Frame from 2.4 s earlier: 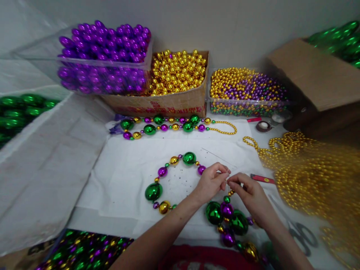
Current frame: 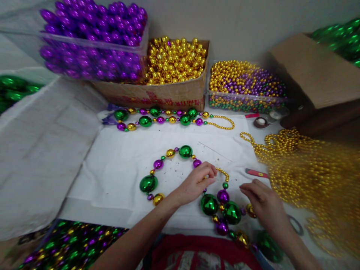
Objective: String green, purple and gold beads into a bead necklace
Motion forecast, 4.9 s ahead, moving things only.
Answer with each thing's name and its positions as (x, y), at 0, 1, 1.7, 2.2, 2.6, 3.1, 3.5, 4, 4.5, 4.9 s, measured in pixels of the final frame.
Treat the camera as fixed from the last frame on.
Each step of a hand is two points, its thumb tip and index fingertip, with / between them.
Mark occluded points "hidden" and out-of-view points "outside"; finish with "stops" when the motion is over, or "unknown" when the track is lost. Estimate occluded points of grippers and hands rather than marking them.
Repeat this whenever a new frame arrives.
green, purple and gold bead necklace: (207, 195) (208, 200) (211, 200) (215, 205) (223, 201) (213, 197) (214, 198) (212, 199) (210, 201) (209, 202)
black-handled scissors: (291, 224) (291, 224) (291, 224) (291, 224) (282, 213) (307, 256) (262, 247) (250, 236) (254, 238) (253, 239)
left hand: (216, 180)/(215, 185) (216, 172)/(210, 177) (248, 191)/(248, 195) (256, 225)/(250, 222) (250, 187)/(237, 195) (273, 209)/(260, 208) (258, 201)/(248, 201) (241, 195)/(232, 197) (238, 199)/(230, 200) (233, 195)/(227, 198)
right hand: (240, 191)/(239, 193) (247, 183)/(254, 195) (259, 185)/(257, 192) (296, 203)/(289, 202) (292, 226)/(282, 211) outside/(297, 251) outside/(254, 249) (254, 263)/(241, 240) (261, 261)/(244, 234) (258, 260)/(244, 235)

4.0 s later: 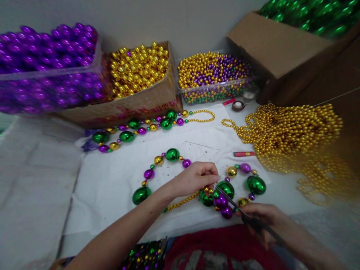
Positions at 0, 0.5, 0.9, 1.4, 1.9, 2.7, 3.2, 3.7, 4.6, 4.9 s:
green, purple and gold bead necklace: (202, 192) (202, 194) (201, 195) (202, 194) (203, 182) (196, 184) (196, 184) (201, 183) (195, 183) (200, 182)
black-handled scissors: (244, 214) (247, 215) (246, 216) (253, 207) (284, 191) (282, 188) (285, 192) stops
red lighter: (244, 154) (244, 154) (244, 154) (244, 154) (244, 154) (244, 154) (244, 154) (244, 154) (217, 170) (223, 179)
left hand: (223, 180)/(217, 183) (222, 184)/(216, 188) (217, 182)/(213, 187) (224, 180)/(219, 185) (220, 162)/(217, 167) (310, 240)/(305, 244) (282, 219)/(293, 223) (205, 162)/(201, 170) (193, 162)/(196, 168) (207, 165)/(210, 167)
right hand: (250, 237)/(238, 221) (255, 234)/(239, 215) (252, 233)/(238, 215) (257, 228)/(248, 209) (288, 197)/(283, 187) (291, 193)/(286, 190) unknown

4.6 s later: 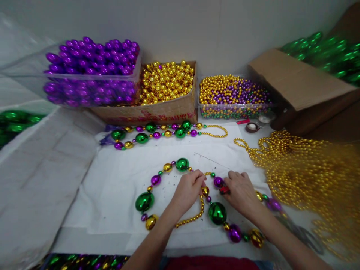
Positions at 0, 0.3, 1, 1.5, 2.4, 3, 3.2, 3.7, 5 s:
green, purple and gold bead necklace: (204, 200) (210, 199) (207, 196) (204, 183) (205, 193) stops
red lighter: (226, 190) (233, 201) (225, 206) (255, 202) (279, 212) (273, 220) (270, 219) (268, 218) (286, 229)
left hand: (205, 177)/(207, 184) (220, 183)/(221, 185) (214, 178)/(217, 174) (186, 133)/(198, 138) (267, 208)/(269, 207) (267, 216)/(271, 216) (264, 216)/(268, 215) (262, 215)/(266, 214) (264, 214)/(269, 213)
right hand: (224, 189)/(226, 188) (233, 196)/(231, 195) (222, 200)/(220, 197) (258, 207)/(251, 201) (282, 213)/(274, 209) (279, 214)/(271, 216) (277, 215)/(271, 216) (274, 213)/(269, 216) (276, 223)/(273, 217)

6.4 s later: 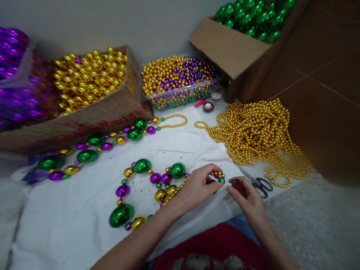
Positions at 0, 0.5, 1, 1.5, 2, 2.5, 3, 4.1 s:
green, purple and gold bead necklace: (163, 192) (163, 191) (165, 192) (164, 191) (164, 191) (166, 191) (166, 191) (153, 194)
red lighter: (238, 186) (239, 182) (237, 189) (229, 200) (231, 191) (228, 192) (226, 189) (224, 171)
left hand: (221, 184)/(224, 177) (221, 183)/(224, 175) (221, 189)/(224, 180) (218, 201)/(223, 180) (215, 193)/(218, 178) (219, 191)/(220, 176) (219, 191)/(221, 176) (193, 179)/(198, 154)
right hand: (230, 186)/(230, 184) (233, 180)/(228, 182) (229, 189)/(225, 189) (226, 196)/(221, 195) (224, 191)/(222, 191) (231, 184)/(222, 191) (228, 183)/(227, 185) (226, 174)/(222, 167)

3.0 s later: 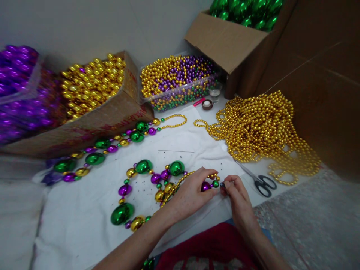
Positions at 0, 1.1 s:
green, purple and gold bead necklace: (163, 191) (147, 195)
red lighter: (224, 187) (223, 169)
left hand: (217, 190)/(220, 174) (186, 178)/(193, 153)
right hand: (227, 182)/(226, 184) (225, 172)/(222, 165)

